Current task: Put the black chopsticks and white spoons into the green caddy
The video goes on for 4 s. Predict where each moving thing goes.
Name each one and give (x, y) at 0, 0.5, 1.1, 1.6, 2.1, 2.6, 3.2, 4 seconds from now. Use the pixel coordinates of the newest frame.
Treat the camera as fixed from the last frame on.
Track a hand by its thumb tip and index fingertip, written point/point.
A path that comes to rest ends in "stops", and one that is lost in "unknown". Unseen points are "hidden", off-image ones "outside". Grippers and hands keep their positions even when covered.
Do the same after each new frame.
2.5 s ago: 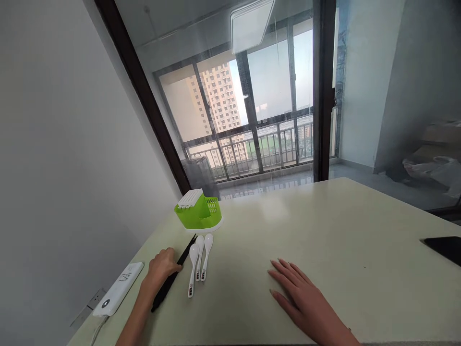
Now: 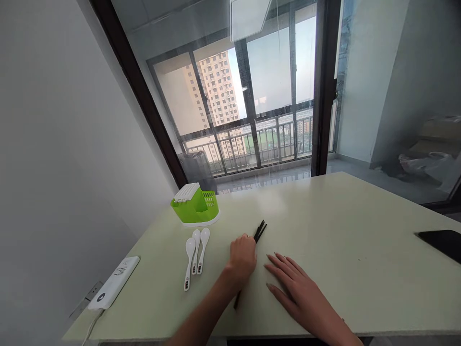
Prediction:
bunch of white spoons: (196, 252) (196, 252) (196, 252) (198, 246) (203, 239) (265, 239) (283, 245) (278, 254)
pair of black chopsticks: (255, 238) (254, 244) (249, 248) stops
left hand: (252, 249)/(254, 247) (259, 272)/(252, 248) (253, 291)/(258, 266) (205, 264)/(188, 248) (204, 250)/(204, 248) (255, 253)/(261, 236) (279, 262)/(281, 245) (194, 191)/(187, 186)
right hand: (271, 287)/(263, 268) (271, 288)/(263, 267) (271, 288)/(263, 268) (271, 288)/(263, 268) (272, 288)/(263, 268) (274, 285)/(266, 267) (296, 267)/(292, 256) (293, 266)/(289, 256)

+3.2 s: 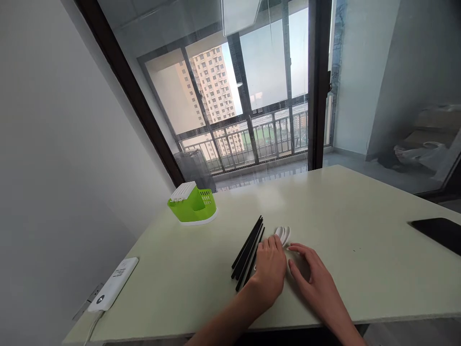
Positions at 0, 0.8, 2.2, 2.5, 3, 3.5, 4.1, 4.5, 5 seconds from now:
green utensil caddy: (193, 206) (197, 205) (223, 199) (244, 199) (265, 199) stops
bunch of white spoons: (279, 240) (275, 250) stops
left hand: (277, 257)/(278, 240) (190, 190)/(183, 185) (217, 184)/(210, 180) (242, 182)/(232, 178) (266, 185)/(257, 178) (244, 230)/(238, 236) (250, 253)/(237, 253) (250, 253)/(238, 253) (243, 247)/(237, 243)

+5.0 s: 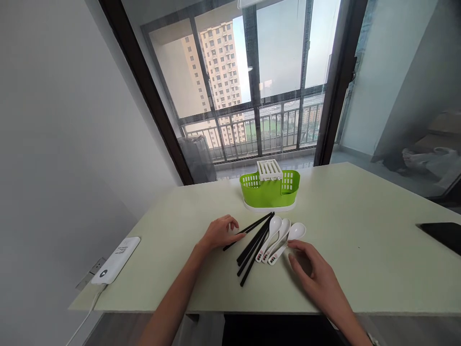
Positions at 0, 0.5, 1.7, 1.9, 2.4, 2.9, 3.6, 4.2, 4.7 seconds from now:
pair of black chopsticks: (248, 230) (246, 219) (245, 217) (246, 217) (249, 211) (241, 201) (246, 212) (246, 210) (243, 167)
left hand: (244, 235)/(238, 230) (236, 224)/(233, 222) (233, 218)/(231, 218) (234, 219)/(233, 218) (238, 217)/(238, 216) (238, 215)/(245, 218) (251, 227)/(252, 224) (251, 231)/(252, 227) (227, 209)/(229, 210)
right hand: (292, 256)/(289, 246) (292, 256)/(289, 246) (292, 257)/(288, 248) (291, 256)/(287, 249) (292, 257)/(288, 250) (281, 245)/(278, 237) (239, 200)/(255, 211) (238, 192)/(248, 197) (241, 136)/(253, 143)

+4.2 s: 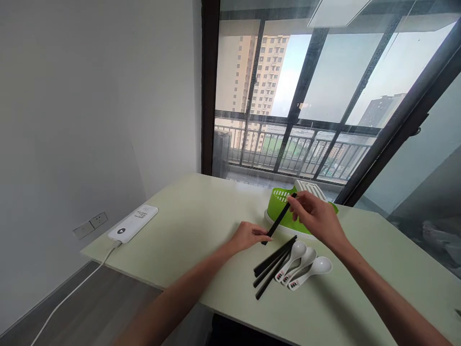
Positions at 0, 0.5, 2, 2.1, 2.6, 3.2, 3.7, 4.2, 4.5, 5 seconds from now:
pair of black chopsticks: (279, 219) (296, 176) (289, 187) stops
pair of black chopsticks: (274, 256) (274, 256) (274, 256) (274, 256) (267, 264) (266, 260) (266, 258) (259, 252) (261, 242) (255, 209)
left hand: (273, 241)/(271, 238) (252, 210)/(251, 212) (255, 213)/(254, 220) (255, 213)/(254, 220) (256, 214)/(255, 221) (257, 215)/(256, 222) (258, 215)/(257, 223) (268, 226)/(262, 241) (267, 227)/(267, 237) (257, 211)/(260, 209)
right hand: (287, 199)/(290, 207) (320, 145)/(321, 156) (286, 221)/(289, 228) (286, 227)/(290, 234) (277, 251)/(283, 259) (275, 249)/(278, 258) (273, 248)/(276, 255) (260, 248)/(265, 256) (261, 243)/(262, 248) (270, 224)/(268, 226)

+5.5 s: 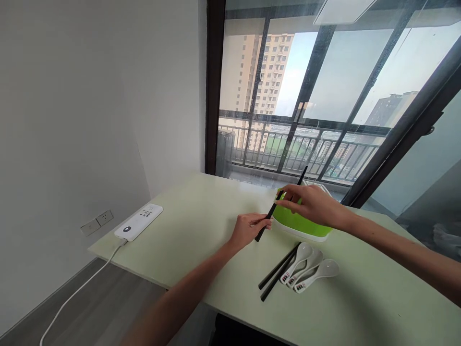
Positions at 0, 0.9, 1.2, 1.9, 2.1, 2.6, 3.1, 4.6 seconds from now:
pair of black chopsticks: (269, 215) (292, 171) (304, 168) (297, 187) (298, 188) (304, 186) stops
pair of black chopsticks: (277, 272) (277, 272) (277, 272) (277, 272) (277, 272) (277, 272) (276, 280) (266, 231)
left hand: (271, 220)/(274, 224) (245, 203)/(253, 210) (250, 207)/(255, 217) (253, 209)/(257, 219) (253, 209)/(257, 220) (253, 210)/(258, 222) (254, 211)/(259, 223) (263, 223)/(265, 227)
right hand: (277, 202)/(280, 201) (313, 141)/(319, 150) (321, 141)/(324, 145) (298, 168)/(300, 174) (302, 165)/(304, 165) (283, 225)/(284, 230) (282, 284)/(279, 277) (267, 244)/(264, 248)

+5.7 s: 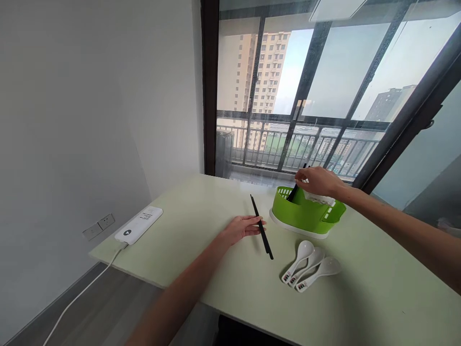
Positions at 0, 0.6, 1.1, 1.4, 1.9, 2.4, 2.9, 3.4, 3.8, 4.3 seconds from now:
pair of black chopsticks: (296, 190) (296, 190) (296, 190) (296, 190) (296, 190) (301, 190) (304, 178) stops
pair of black chopsticks: (261, 227) (267, 237) (270, 228) (271, 229) (259, 204) (261, 207) (262, 207) (261, 208) (276, 187) (304, 173)
left hand: (262, 218)/(263, 220) (269, 232)/(270, 235) (272, 231)/(275, 232) (274, 235)/(276, 237) (262, 212)/(260, 207) (262, 215)/(260, 210) (263, 215)/(261, 211) (264, 217)/(263, 213) (252, 205)/(254, 204) (257, 215)/(255, 219)
right hand: (297, 182)/(297, 181) (260, 203)/(273, 212) (265, 199)/(280, 206) (268, 196)/(280, 205) (301, 197)/(306, 196) (303, 185)/(306, 191) (307, 167)/(305, 164) (260, 201)/(262, 202) (279, 166)/(286, 174) (310, 150)/(317, 162)

